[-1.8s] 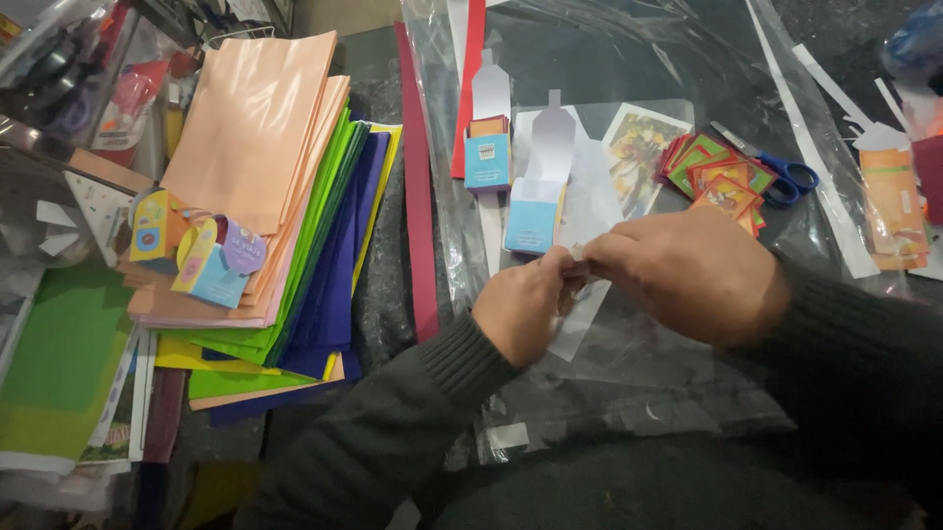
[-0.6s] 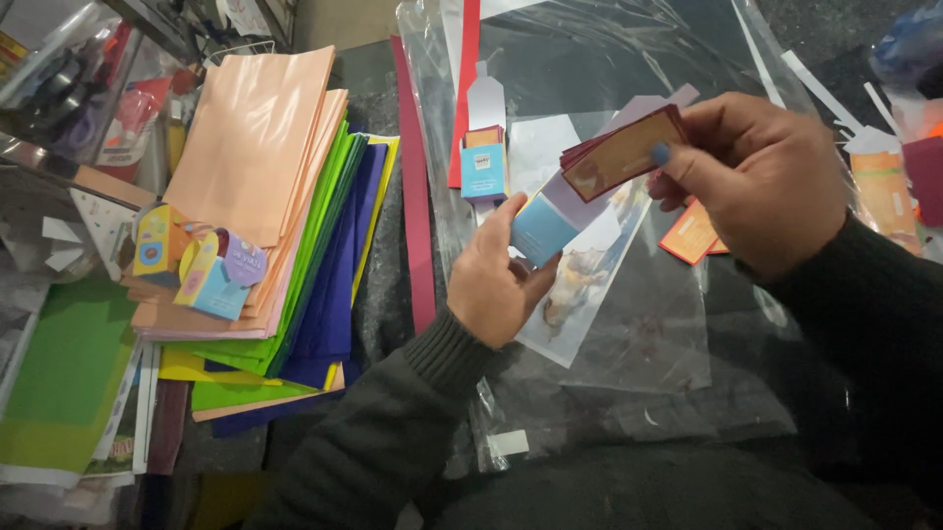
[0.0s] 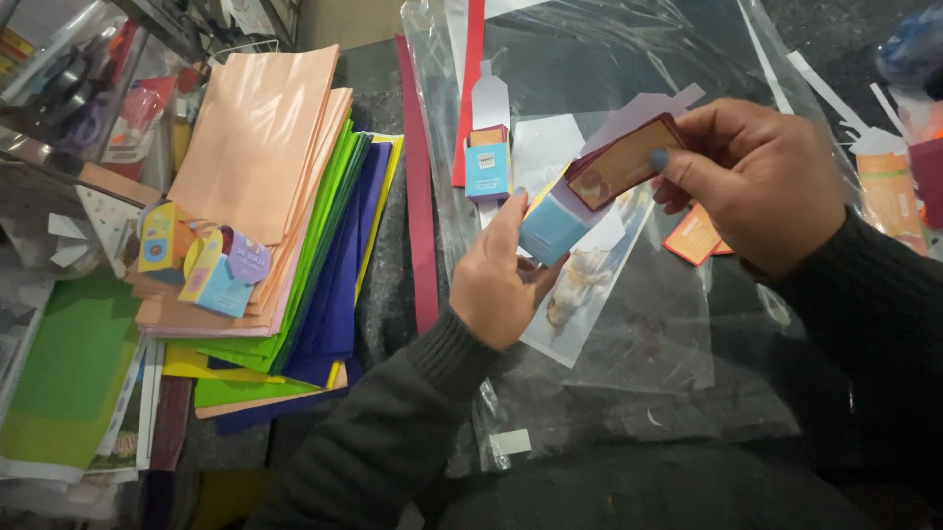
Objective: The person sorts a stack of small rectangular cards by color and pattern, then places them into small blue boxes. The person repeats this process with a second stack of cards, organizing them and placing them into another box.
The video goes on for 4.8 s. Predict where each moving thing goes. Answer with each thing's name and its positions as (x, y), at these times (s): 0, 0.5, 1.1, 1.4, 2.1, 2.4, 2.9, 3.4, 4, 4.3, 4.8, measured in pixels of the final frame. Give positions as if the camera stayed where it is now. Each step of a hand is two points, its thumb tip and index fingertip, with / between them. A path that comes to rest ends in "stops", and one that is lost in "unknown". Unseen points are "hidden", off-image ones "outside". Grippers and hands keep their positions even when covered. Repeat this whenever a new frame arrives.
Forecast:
stack of orange cards with red borders: (625, 162) (600, 190) (571, 188) (569, 189) (580, 197) (565, 187) (559, 184) (555, 195) stops
left hand: (564, 261)/(518, 192) (573, 268)/(528, 196) (575, 262)/(531, 205) (569, 259)/(528, 207) (564, 264)/(533, 208) (564, 258)/(523, 207) (565, 264)/(530, 208) (557, 256)/(517, 207) (563, 266)/(540, 267) (563, 290)/(546, 269) (252, 256)/(123, 239)
right hand: (670, 159)/(660, 144) (622, 195)/(620, 160) (622, 203)/(637, 217) (624, 205)/(623, 195) (615, 219)/(613, 195) (620, 209)/(629, 204) (593, 258)/(579, 213) (615, 230)/(611, 208) (683, 153)/(682, 127) (666, 190)/(668, 169) (674, 209)/(667, 192)

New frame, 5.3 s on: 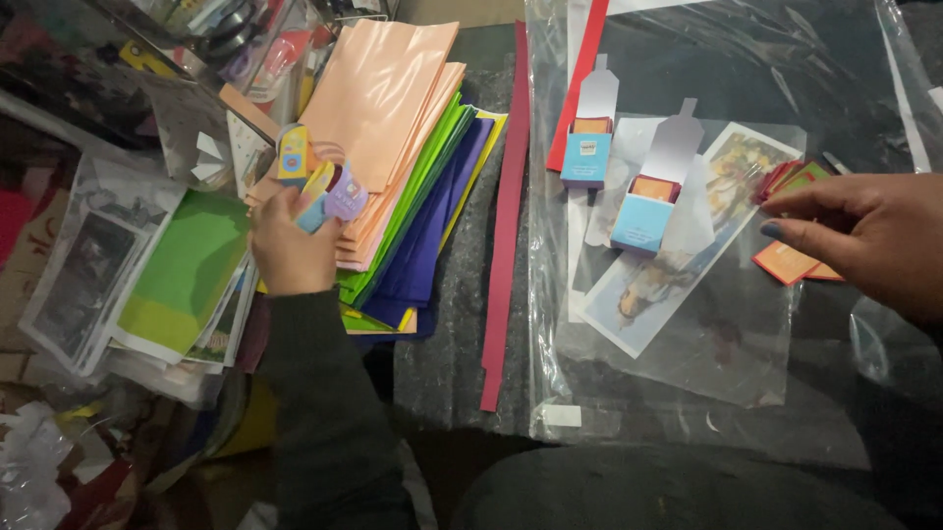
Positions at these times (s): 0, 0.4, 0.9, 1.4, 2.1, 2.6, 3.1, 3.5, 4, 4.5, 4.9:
light blue paper box with open flap: (642, 221) (642, 221) (642, 221) (646, 200) (633, 144) (667, 127) stops
stack of orange cards with red borders: (654, 190) (654, 190) (654, 190) (653, 167) (635, 117) (650, 114) stops
blue and yellow paper box with purple flap: (329, 199) (352, 185) (564, 154) (546, 159) (560, 167) (651, 229) (659, 250) (665, 257) (661, 249) (658, 234) (664, 239)
stack of dark red bordered cards: hidden hidden hidden hidden hidden hidden (666, 248) (673, 268) (665, 259) (658, 251) (652, 245)
left hand: (337, 223)/(295, 194) (360, 222)/(316, 186) (553, 209)/(522, 151) (545, 203)/(520, 163) (560, 212)/(537, 174) (630, 276)/(630, 234) (633, 294)/(635, 244) (635, 292)/(642, 244) (632, 281)/(637, 240) (629, 278)/(631, 245) (639, 284)/(638, 246)
right hand: (779, 226)/(769, 213) (773, 235)/(775, 216) (686, 266)/(698, 187) (656, 240)/(671, 187) (654, 192)/(655, 115) (691, 254)/(660, 186) (732, 195)/(701, 193) (721, 190)/(701, 197) (711, 289)/(674, 263) (705, 287)/(678, 264) (735, 236)/(747, 222)

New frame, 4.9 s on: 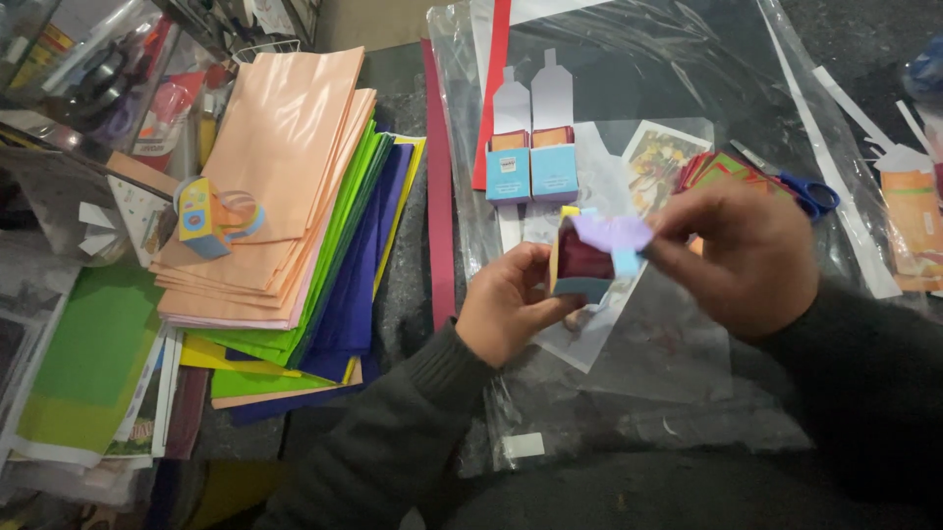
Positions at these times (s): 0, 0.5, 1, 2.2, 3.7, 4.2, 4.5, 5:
blue and yellow paper box with purple flap: (585, 262) (588, 267) (586, 278) (564, 187) stops
stack of dark red bordered cards: (585, 258) (596, 254) (598, 254) (607, 263) (574, 257) (580, 261) (584, 258) (576, 253)
purple picture card: hidden hidden hidden hidden (643, 210) (653, 238) stops
left hand: (577, 299)/(572, 260) (583, 303)/(574, 263) (584, 306)/(574, 267) (613, 296)/(588, 256) (581, 268)/(589, 241) (580, 271)/(586, 243) (579, 271)/(588, 239) (574, 267)/(580, 236)
right hand: (655, 247)/(663, 232) (623, 285)/(599, 211) (613, 272)/(609, 238) (627, 249)/(620, 238) (655, 210)/(656, 216) (644, 213)/(640, 210) (631, 251)/(612, 244) (633, 236)/(645, 247)

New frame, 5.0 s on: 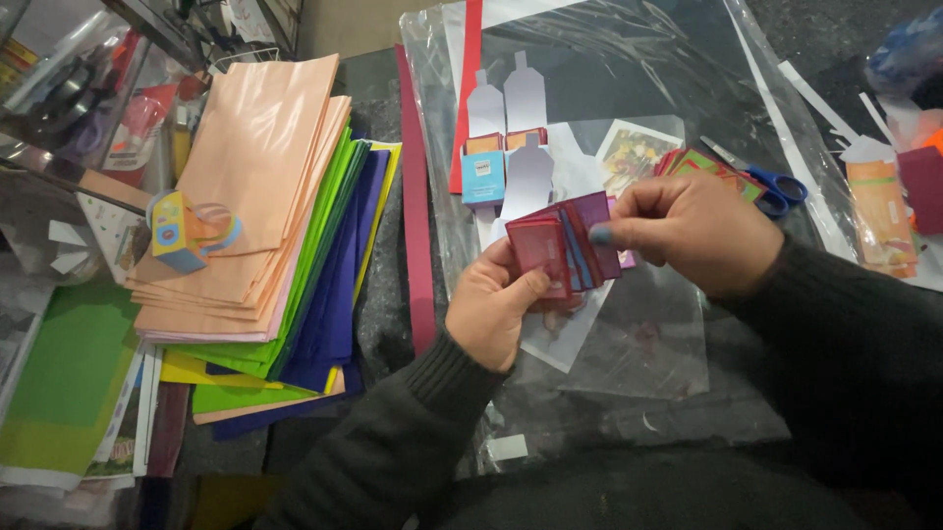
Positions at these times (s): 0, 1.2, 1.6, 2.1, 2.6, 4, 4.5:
stack of dark red bordered cards: (551, 255) (534, 250) (545, 255) (541, 254) (518, 241) (540, 254) (526, 245)
purple picture card: (594, 230) (609, 249) (609, 249) (609, 249) (609, 249) hidden hidden
purple picture card: hidden hidden hidden (589, 232) (611, 210) (603, 205) (603, 205)
green picture card with red border: hidden hidden hidden hidden hidden (591, 241) (597, 211)
left hand: (549, 269)/(555, 238) (535, 262)/(539, 234) (544, 269)/(550, 240) (544, 268)/(549, 234) (523, 255)/(525, 228) (547, 269)/(553, 237) (531, 257)/(536, 232)
right hand: (606, 237)/(618, 247) (620, 205)/(630, 198) (599, 249)/(572, 241) (602, 237)/(617, 244) (629, 204)/(634, 215) (590, 247)/(601, 259) (616, 208)/(611, 221)

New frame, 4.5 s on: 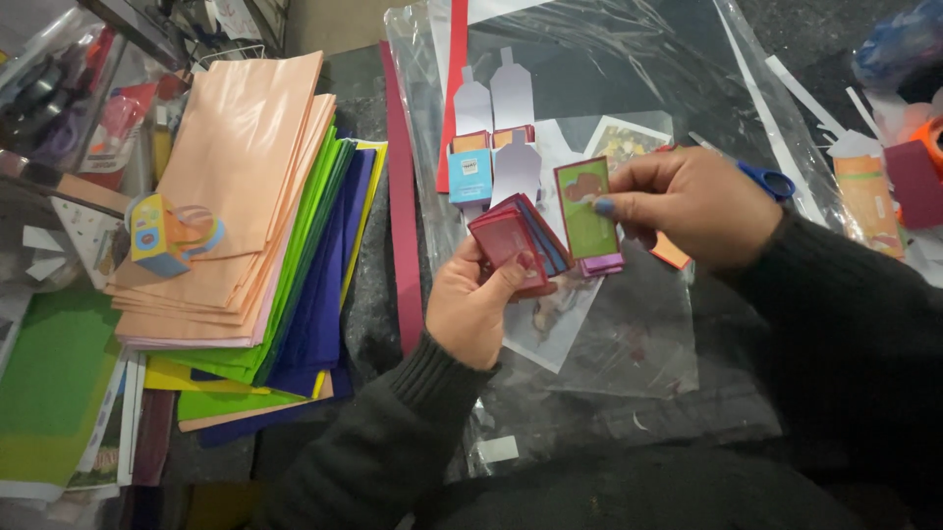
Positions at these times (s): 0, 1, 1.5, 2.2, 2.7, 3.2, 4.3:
stack of dark red bordered cards: (516, 244) (514, 247) (535, 251) (519, 249) (520, 247) (528, 249) (525, 254)
green picture card with red border: (586, 209) (591, 228) (591, 228) (591, 228) hidden hidden hidden
green picture card with red border: hidden hidden hidden (590, 215) (596, 228) (608, 242) (608, 242)
right hand: (605, 207)/(600, 220) (608, 202)/(614, 176) (587, 243)/(566, 236) (611, 204)/(608, 217) (609, 224)/(623, 218) (605, 213)/(580, 209) (602, 208)/(602, 233)

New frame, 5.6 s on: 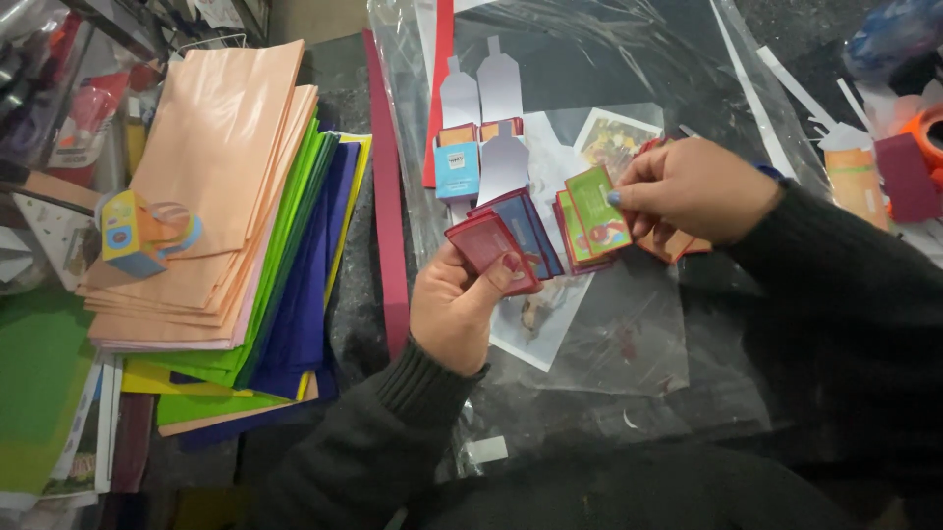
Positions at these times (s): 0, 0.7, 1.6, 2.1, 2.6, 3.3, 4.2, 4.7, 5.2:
stack of dark red bordered cards: (501, 247) (496, 246) (527, 257) (511, 250) (509, 250) (505, 245) (490, 238) (494, 239) (522, 254)
green picture card with red border: (598, 211) (590, 217) (576, 200) (583, 227) (583, 231) (588, 222) (591, 183) (580, 223) (573, 199)
left hand: (508, 260)/(509, 238) (504, 262)/(504, 234) (528, 277)/(529, 244) (516, 267)/(515, 236) (516, 265)/(518, 240) (512, 261)/(511, 237) (498, 256)/(494, 231) (500, 257)/(498, 232) (523, 272)/(525, 246)
right hand: (619, 197)/(619, 211) (609, 203)/(614, 223) (578, 253)/(562, 249) (596, 250)/(580, 185) (597, 262)/(579, 194) (625, 200)/(619, 185) (613, 215)/(609, 199) (600, 275)/(594, 259) (590, 256)/(560, 235)

